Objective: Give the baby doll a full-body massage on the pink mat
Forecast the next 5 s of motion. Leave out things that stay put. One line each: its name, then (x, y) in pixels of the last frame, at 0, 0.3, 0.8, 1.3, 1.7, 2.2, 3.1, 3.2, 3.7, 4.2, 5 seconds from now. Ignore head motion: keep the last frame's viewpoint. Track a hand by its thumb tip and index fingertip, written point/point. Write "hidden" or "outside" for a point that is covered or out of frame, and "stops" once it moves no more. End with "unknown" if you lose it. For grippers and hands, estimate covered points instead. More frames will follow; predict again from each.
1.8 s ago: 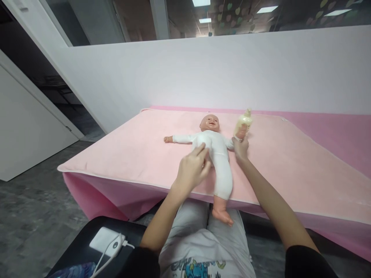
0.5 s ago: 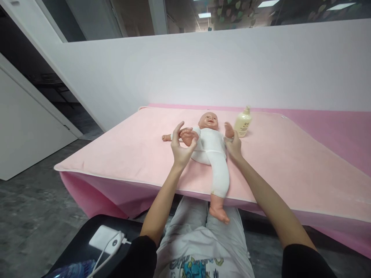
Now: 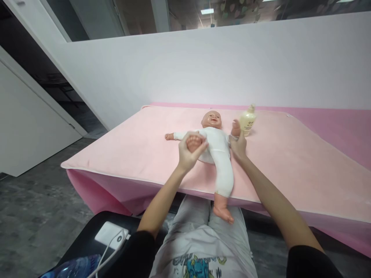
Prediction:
left hand: (208, 145)/(203, 142) (213, 136)/(207, 135) (200, 156)/(194, 161) (197, 163)/(192, 169) (196, 133)/(190, 140) (199, 172)/(193, 178) (206, 167)/(198, 171) (207, 145)/(199, 150) (210, 181)/(200, 187) (203, 136)/(196, 142) (197, 137)/(191, 146)
right hand: (231, 137)/(234, 132) (227, 139)/(228, 132) (236, 136)/(241, 131) (236, 135)/(241, 132) (227, 140)/(226, 133) unknown

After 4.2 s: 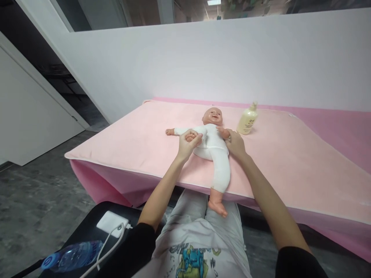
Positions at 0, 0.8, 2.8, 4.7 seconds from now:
left hand: (203, 131)/(196, 136) (196, 132)/(191, 141) (221, 160)/(210, 165) (210, 141)/(201, 146)
right hand: (226, 139)/(224, 133) (228, 135)/(230, 129) (238, 132)/(242, 128) unknown

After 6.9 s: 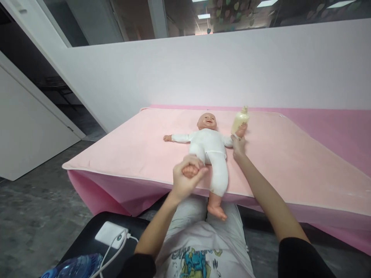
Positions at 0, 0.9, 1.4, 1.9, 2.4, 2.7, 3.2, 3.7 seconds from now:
left hand: (208, 166)/(201, 170) (206, 148)/(199, 151) (216, 196)/(207, 198) (194, 161)/(192, 160) (201, 136)/(192, 133) (195, 132)/(184, 126) (181, 130)/(163, 136) (183, 130)/(169, 128)
right hand: (231, 135)/(236, 131) (224, 140)/(223, 134) (229, 135)/(232, 133) (231, 135)/(233, 135) (230, 135)/(230, 134) (228, 137)/(233, 133) (206, 191)/(223, 178) (216, 194)/(232, 186)

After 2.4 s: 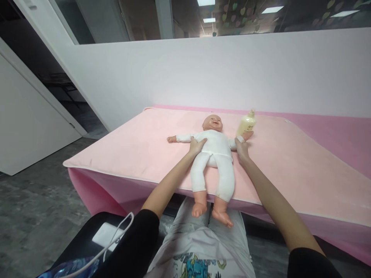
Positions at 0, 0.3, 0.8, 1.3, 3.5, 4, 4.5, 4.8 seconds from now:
left hand: (206, 139)/(196, 135) (199, 134)/(188, 128) (186, 132)/(166, 136) (188, 132)/(173, 129) (196, 135)/(192, 127) (196, 137)/(199, 129) unknown
right hand: (236, 139)/(235, 138) (234, 141)/(238, 137) (211, 197)/(229, 184) (223, 200)/(240, 193) (221, 170)/(219, 165) (220, 147)/(218, 145) (224, 149)/(225, 145) (214, 153)/(212, 149)

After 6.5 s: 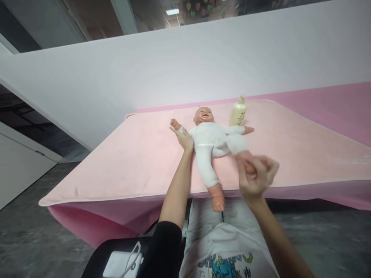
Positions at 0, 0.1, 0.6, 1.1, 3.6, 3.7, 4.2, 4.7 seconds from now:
right hand: (236, 163)/(239, 156) (242, 172)/(246, 167) (239, 167)/(238, 165) (233, 152)/(234, 149) (237, 166)/(238, 162) (236, 169)/(237, 166) (228, 173)/(227, 168) (227, 177)/(225, 171)

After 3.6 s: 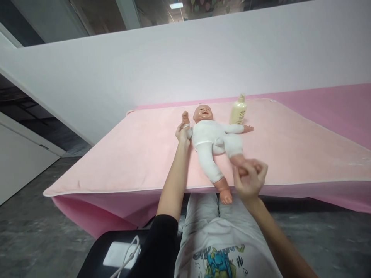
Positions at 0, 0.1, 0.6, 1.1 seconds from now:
right hand: (233, 164)/(234, 160) (232, 167)/(233, 164) (224, 170)/(223, 166) (223, 174)/(221, 168)

